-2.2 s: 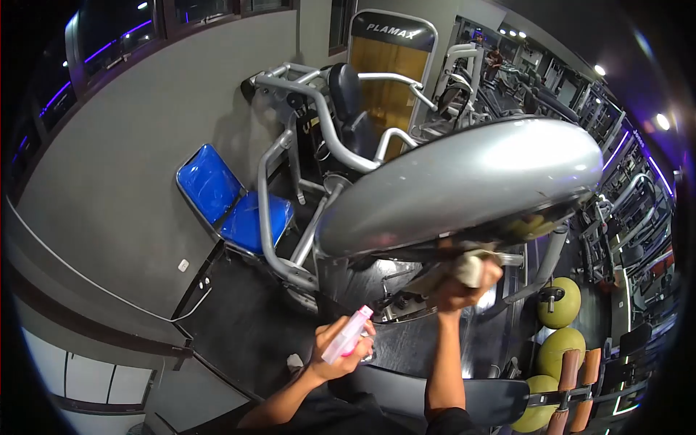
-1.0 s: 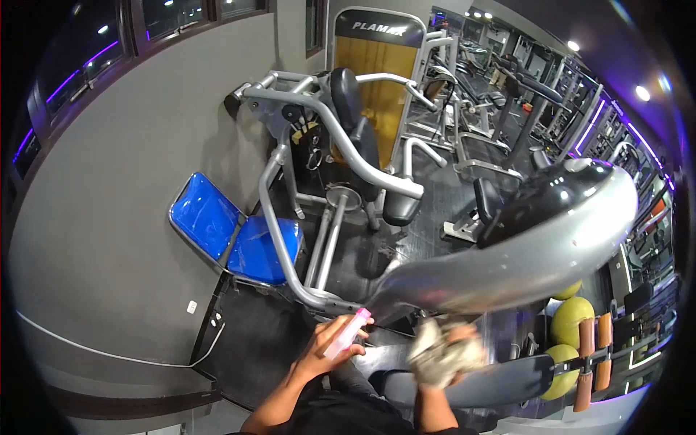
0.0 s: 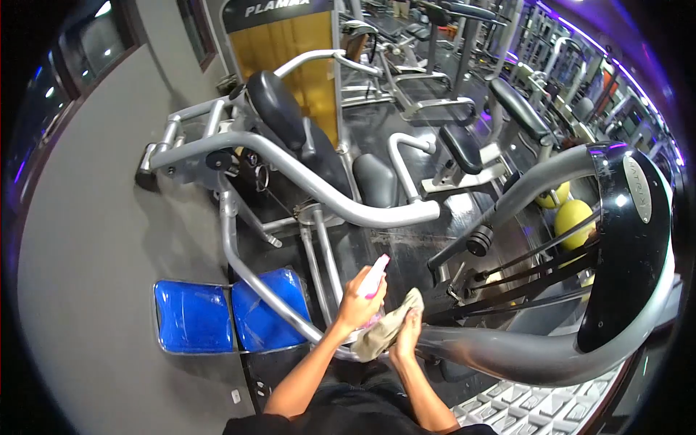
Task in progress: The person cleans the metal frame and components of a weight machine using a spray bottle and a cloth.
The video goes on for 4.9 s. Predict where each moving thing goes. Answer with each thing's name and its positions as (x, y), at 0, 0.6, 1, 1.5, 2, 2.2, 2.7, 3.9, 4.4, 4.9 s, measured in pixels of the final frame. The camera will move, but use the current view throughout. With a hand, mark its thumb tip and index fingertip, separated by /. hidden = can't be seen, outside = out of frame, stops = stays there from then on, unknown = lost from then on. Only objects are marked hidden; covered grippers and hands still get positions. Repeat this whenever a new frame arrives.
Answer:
pink spray bottle: (372, 288) (385, 253) (348, 268) (318, 281) (301, 273) (296, 268) (283, 264) (246, 265) (287, 266) (316, 274)
beige cleaning cloth: (386, 328) (429, 241) (406, 223) (428, 204) (373, 210) (375, 221) (308, 174) (253, 139) (379, 205) (408, 162)
left hand: (384, 283)/(383, 277) (396, 246)/(393, 239) (358, 267)/(360, 258) (328, 278)/(328, 268) (311, 272)/(313, 261) (307, 268)/(307, 257) (292, 265)/(293, 255) (257, 263)/(257, 255) (298, 266)/(301, 256) (327, 277)/(331, 265)
right hand: (413, 308)/(411, 297) (436, 235)/(441, 230) (412, 227)/(418, 208) (429, 214)/(434, 202) (373, 232)/(374, 206) (387, 228)/(391, 207) (310, 192)/(304, 168) (256, 149)/(242, 135) (378, 215)/(380, 193) (405, 165)/(408, 151)

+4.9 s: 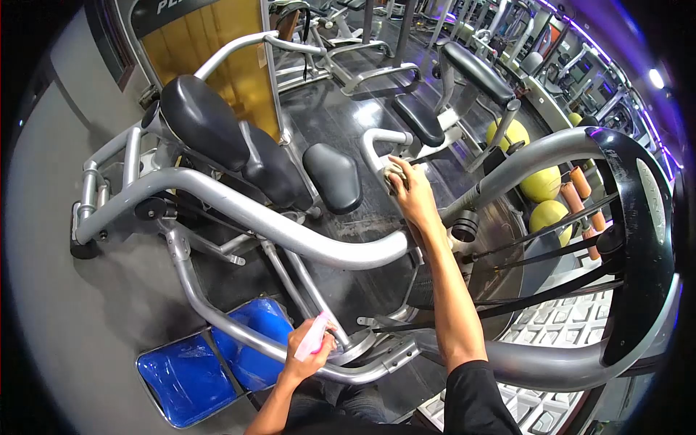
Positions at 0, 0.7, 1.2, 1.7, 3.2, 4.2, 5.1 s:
pink spray bottle: (315, 338) (305, 314) (314, 310) (313, 316) (238, 346) (226, 361) (246, 359)
beige cleaning cloth: (394, 172) (353, 134) (394, 135) (417, 194) (356, 252) (349, 235) (339, 238)
left hand: (328, 336)/(329, 324) (320, 310)/(320, 299) (328, 309)/(328, 298) (326, 317)/(327, 307) (251, 344)/(246, 335) (237, 355)/(230, 345) (255, 357)/(248, 344)
right hand: (392, 176)/(393, 157) (350, 138)/(351, 126) (399, 129)/(405, 124) (418, 202)/(417, 191) (335, 268)/(335, 255) (345, 269)/(342, 264) (335, 270)/(324, 262)

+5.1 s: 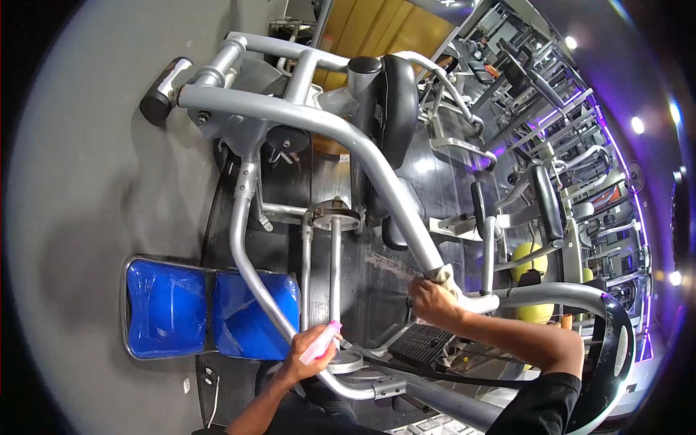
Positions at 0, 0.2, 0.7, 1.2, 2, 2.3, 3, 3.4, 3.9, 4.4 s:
pink spray bottle: (321, 344) (326, 343) (292, 330) (324, 335) (341, 327) (324, 316) (310, 312) (271, 320) (241, 312) (248, 301)
beige cleaning cloth: (442, 281) (439, 275) (361, 148) (434, 271) (444, 269) (393, 175) (426, 219) (363, 138) (191, 82) (351, 132)
left hand: (333, 345)/(335, 332) (339, 345)/(342, 333) (305, 331)/(309, 318) (337, 337)/(342, 325) (351, 329)/(357, 319) (335, 318)/(340, 308) (322, 315)/(325, 302) (283, 319)/(286, 310) (254, 310)/(253, 299) (262, 304)/(262, 287)
right hand: (422, 301)/(419, 291) (402, 286)/(396, 265) (340, 166)/(327, 157) (430, 281)/(427, 266) (446, 273)/(438, 263) (392, 179)/(384, 176) (427, 229)/(417, 225) (373, 149)/(367, 127) (189, 98)/(171, 84) (350, 160)/(335, 141)

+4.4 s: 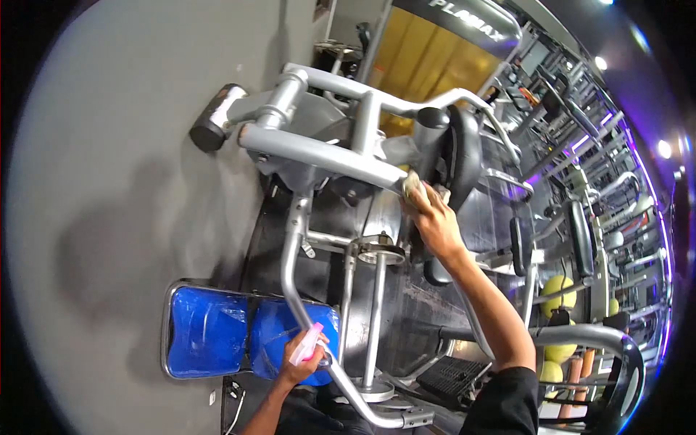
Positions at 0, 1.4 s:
pink spray bottle: (308, 345) (367, 424)
beige cleaning cloth: (419, 190) (523, 344)
left hand: (321, 348)/(323, 333) (376, 420)/(380, 400)
right hand: (416, 218)/(403, 199) (522, 353)/(530, 345)

